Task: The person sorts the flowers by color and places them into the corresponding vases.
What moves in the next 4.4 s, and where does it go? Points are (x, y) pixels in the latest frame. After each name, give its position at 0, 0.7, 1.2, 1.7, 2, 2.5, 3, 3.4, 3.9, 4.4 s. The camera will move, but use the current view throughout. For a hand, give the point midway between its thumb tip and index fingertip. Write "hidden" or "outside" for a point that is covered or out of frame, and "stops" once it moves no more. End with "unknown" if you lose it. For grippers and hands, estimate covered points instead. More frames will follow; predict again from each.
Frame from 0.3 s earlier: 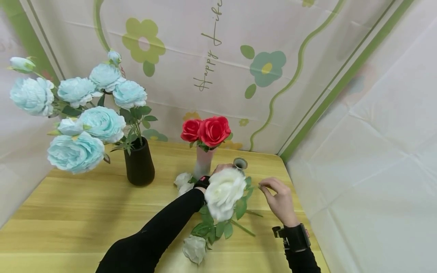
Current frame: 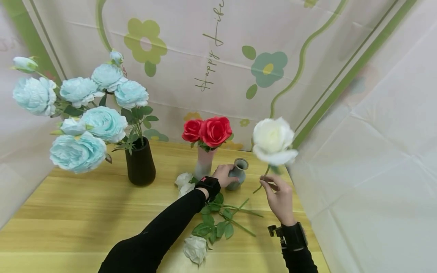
white rose: (274, 144) (351, 114) (372, 122) (380, 128) (368, 122) (309, 99) (280, 100) (255, 106) (243, 103) (239, 101)
right hand: (264, 182) (270, 169) (272, 156) (273, 151) (269, 151) (252, 153) (244, 157) (241, 158) (245, 164) (242, 178)

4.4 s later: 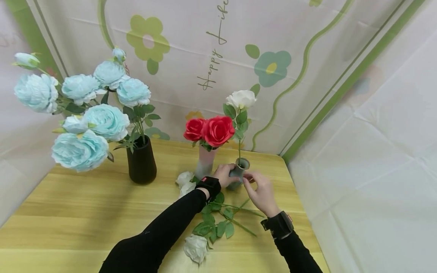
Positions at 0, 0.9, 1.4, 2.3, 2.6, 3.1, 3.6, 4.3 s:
white rose: (187, 189) (187, 189) (187, 189) (197, 215) (199, 222) (217, 238) (242, 186) (284, 135)
right hand: (243, 178) (233, 209) (235, 210) (246, 209) (251, 208) (254, 203) (253, 191) (261, 180)

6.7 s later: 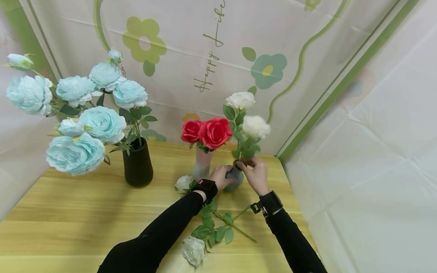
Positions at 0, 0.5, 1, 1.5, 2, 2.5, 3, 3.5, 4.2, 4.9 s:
white rose: (255, 128) (248, 146) stops
white rose: (184, 184) (184, 184) (184, 184) (184, 184) (184, 184) (183, 184) (180, 187) (183, 193) (190, 228) (202, 234)
right hand: (242, 162) (247, 173) (238, 199) (226, 210) (219, 217) (218, 219) (221, 215) (229, 212) (237, 209) (244, 200)

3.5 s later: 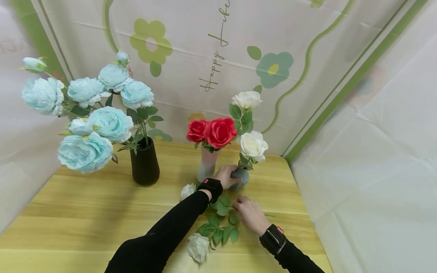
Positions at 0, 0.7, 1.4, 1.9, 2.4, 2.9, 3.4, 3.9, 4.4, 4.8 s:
white rose: (188, 192) (196, 227) (207, 232) (223, 219) (274, 193) (330, 164) (326, 140) (303, 128) (287, 124) (288, 119)
right hand: (234, 211) (242, 209) (249, 199) (256, 187) unknown

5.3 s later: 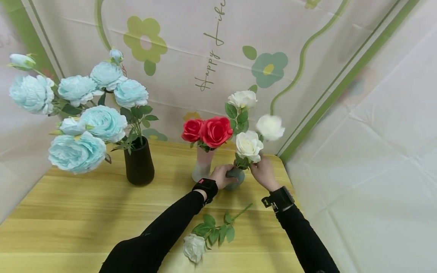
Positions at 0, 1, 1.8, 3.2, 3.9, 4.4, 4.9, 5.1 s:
white rose: (194, 248) (194, 248) (193, 247) (198, 242) (225, 206) (263, 181) (307, 148) (317, 155)
right hand: (251, 159) (239, 205) (239, 219) (237, 217) (238, 205) (245, 189) (255, 174) (257, 171)

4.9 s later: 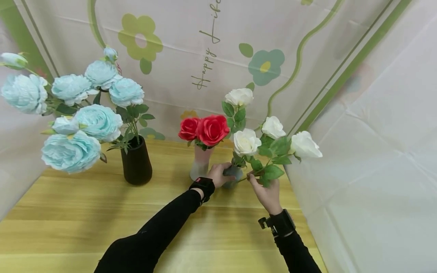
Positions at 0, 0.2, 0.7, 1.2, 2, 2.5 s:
white rose: (304, 146) (314, 152) (326, 151) (301, 144) (278, 149) (276, 164)
right hand: (253, 172) (255, 169) (263, 159) (253, 159) (243, 163) (240, 165)

